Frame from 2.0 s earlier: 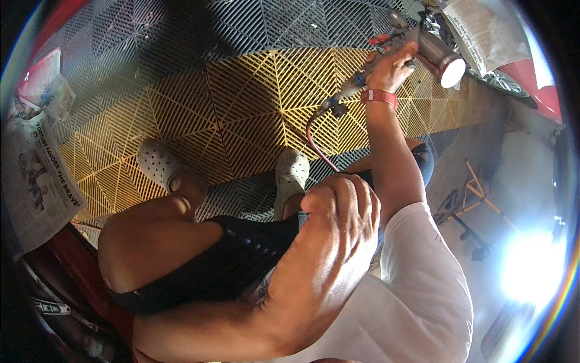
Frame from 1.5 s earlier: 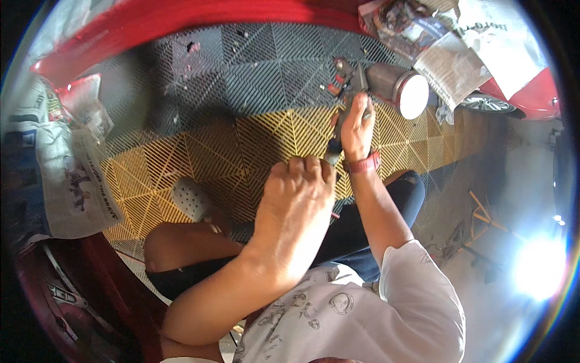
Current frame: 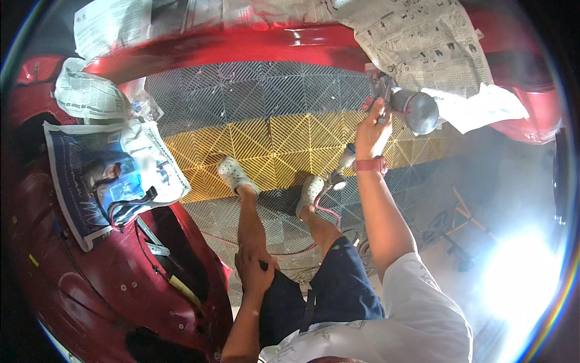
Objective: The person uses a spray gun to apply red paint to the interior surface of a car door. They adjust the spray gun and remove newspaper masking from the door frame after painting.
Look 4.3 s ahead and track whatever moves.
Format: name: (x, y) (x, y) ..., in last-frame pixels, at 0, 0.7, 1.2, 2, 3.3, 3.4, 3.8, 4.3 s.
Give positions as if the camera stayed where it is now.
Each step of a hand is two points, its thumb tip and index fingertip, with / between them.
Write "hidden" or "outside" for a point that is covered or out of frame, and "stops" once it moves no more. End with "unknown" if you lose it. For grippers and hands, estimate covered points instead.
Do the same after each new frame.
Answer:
metal spray gun with paint cup: (391, 100) (372, 56) (382, 60) (134, 47) (138, 57) (149, 65) (279, 183) (278, 250)
left hand: (272, 259)/(253, 245) (267, 247)/(251, 234) (265, 238)/(253, 228) (257, 228)/(247, 219) (247, 225)/(238, 211) (248, 223)/(241, 214) (284, 217)/(275, 204) (276, 252)/(282, 235)
right hand: (378, 99)/(369, 104) (356, 46)/(348, 63) (362, 51)/(359, 65) (120, 56)/(124, 65) (124, 63)/(130, 73) (136, 82)/(145, 82) (277, 199)/(264, 186) (312, 270)/(299, 233)

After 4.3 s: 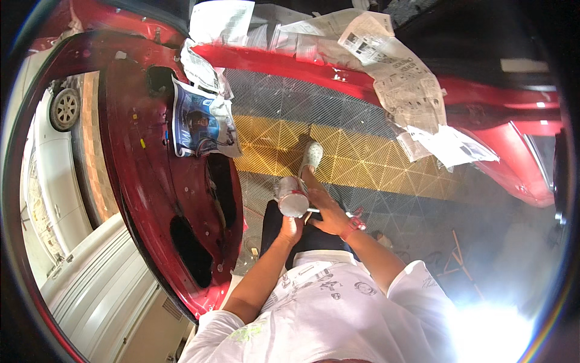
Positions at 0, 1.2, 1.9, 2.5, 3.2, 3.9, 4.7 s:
metal spray gun with paint cup: (293, 202) (300, 271) (313, 279) (314, 280) (358, 270) (388, 273) (392, 272)
left hand: (291, 203)/(298, 196) (295, 268)/(302, 265) (320, 287)/(325, 283) (330, 287)/(336, 271) (361, 261)/(364, 260) (376, 272)/(395, 263) (381, 275)/(399, 252)
right hand: (310, 223)/(309, 195) (376, 263)/(371, 256) (384, 268)/(383, 261) (387, 274)/(385, 267) (366, 284)/(368, 281) (390, 287)/(396, 282) (397, 289)/(401, 284)

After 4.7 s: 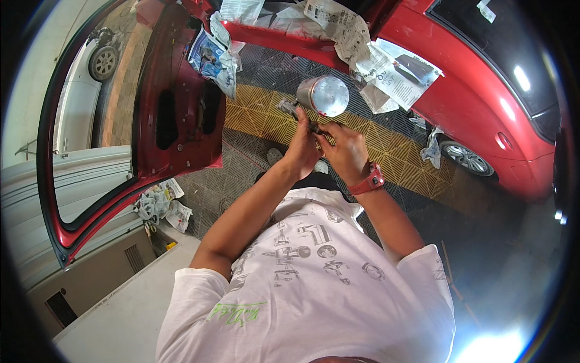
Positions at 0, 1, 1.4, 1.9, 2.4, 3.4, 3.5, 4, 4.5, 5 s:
metal spray gun with paint cup: (309, 112) (310, 115) (315, 113) (324, 107) (318, 110) (314, 113) stops
left hand: (295, 109)/(327, 118) (302, 115)/(327, 123) (307, 115)/(328, 122) (316, 108)/(328, 112) (307, 110)/(332, 117) (304, 115)/(327, 119) (305, 116)/(328, 121) (302, 118)/(327, 123) (305, 114)/(323, 120) (306, 114)/(328, 119)
right hand: (319, 136)/(321, 128) (323, 135)/(329, 132) (324, 131)/(334, 133) (329, 128)/(337, 126) (330, 133)/(334, 122) (333, 140)/(332, 129) stops

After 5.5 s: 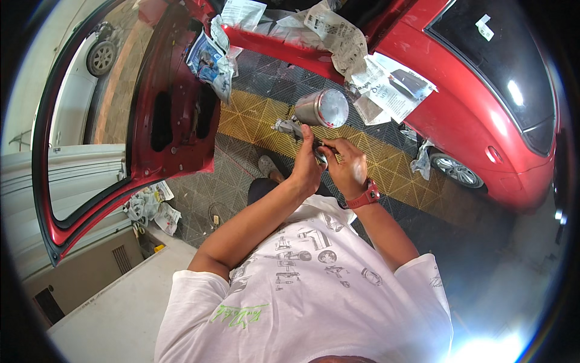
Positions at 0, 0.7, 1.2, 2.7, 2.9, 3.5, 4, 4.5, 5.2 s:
metal spray gun with paint cup: (309, 125) (307, 125) (306, 125) (308, 128) (309, 126) (317, 114) (314, 113) (309, 106) (319, 104)
left hand: (302, 126)/(322, 130) (302, 126)/(317, 132) (300, 126)/(317, 133) (299, 129)/(319, 134) (298, 127)/(318, 134) (309, 129)/(322, 133) (305, 129)/(319, 140) (303, 125)/(315, 141) (316, 124)/(327, 142)
right hand: (324, 150)/(325, 141) (321, 147)/(324, 143) (319, 145)/(324, 144) (323, 148)/(327, 145) (322, 151)/(325, 144) (329, 142)/(333, 133) (315, 143)/(320, 132) (313, 137)/(319, 126) (325, 132)/(333, 123)

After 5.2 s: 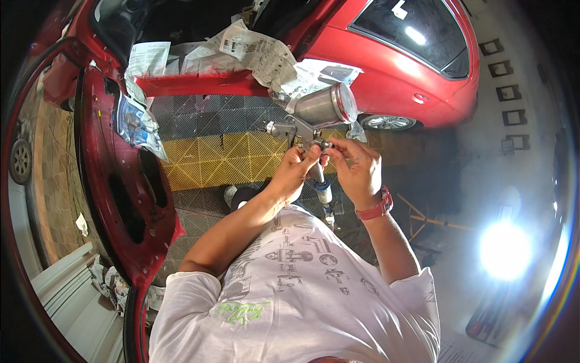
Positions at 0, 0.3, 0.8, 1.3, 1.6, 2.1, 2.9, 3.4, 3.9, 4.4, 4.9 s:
right hand: (330, 149)/(332, 139) (330, 149)/(332, 141) (331, 150)/(333, 143) (329, 150)/(332, 148) (326, 150)/(329, 151) (330, 157)/(332, 147) (334, 162)/(333, 149) (336, 159)/(334, 147) (335, 155)/(336, 145) stops

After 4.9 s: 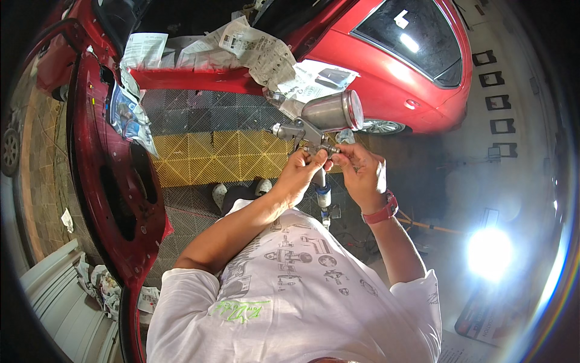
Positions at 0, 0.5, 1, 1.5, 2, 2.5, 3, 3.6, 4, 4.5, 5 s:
metal spray gun with paint cup: (315, 130) (315, 130) (315, 129) (315, 129) (316, 130) (316, 130) (310, 129) (306, 130) (299, 125) (264, 118) (243, 109)
left hand: (326, 152)/(328, 162) (326, 151)/(327, 162) (325, 151)/(328, 160) (324, 151)/(327, 161) (325, 150)/(328, 163) (324, 149)/(326, 166) (316, 150)/(321, 162) (308, 148)/(313, 157) (303, 141)/(309, 149) (272, 131)/(270, 123) (226, 100)/(234, 113)
right hand: (335, 155)/(339, 149) (336, 154)/(337, 149) (336, 151)/(335, 153) (336, 147)/(335, 152) (336, 141)/(333, 155) (340, 135)/(335, 164) (329, 149)/(334, 153) (322, 147)/(326, 153) (320, 143)/(323, 152) (324, 179)/(310, 183) (305, 188)/(300, 182)

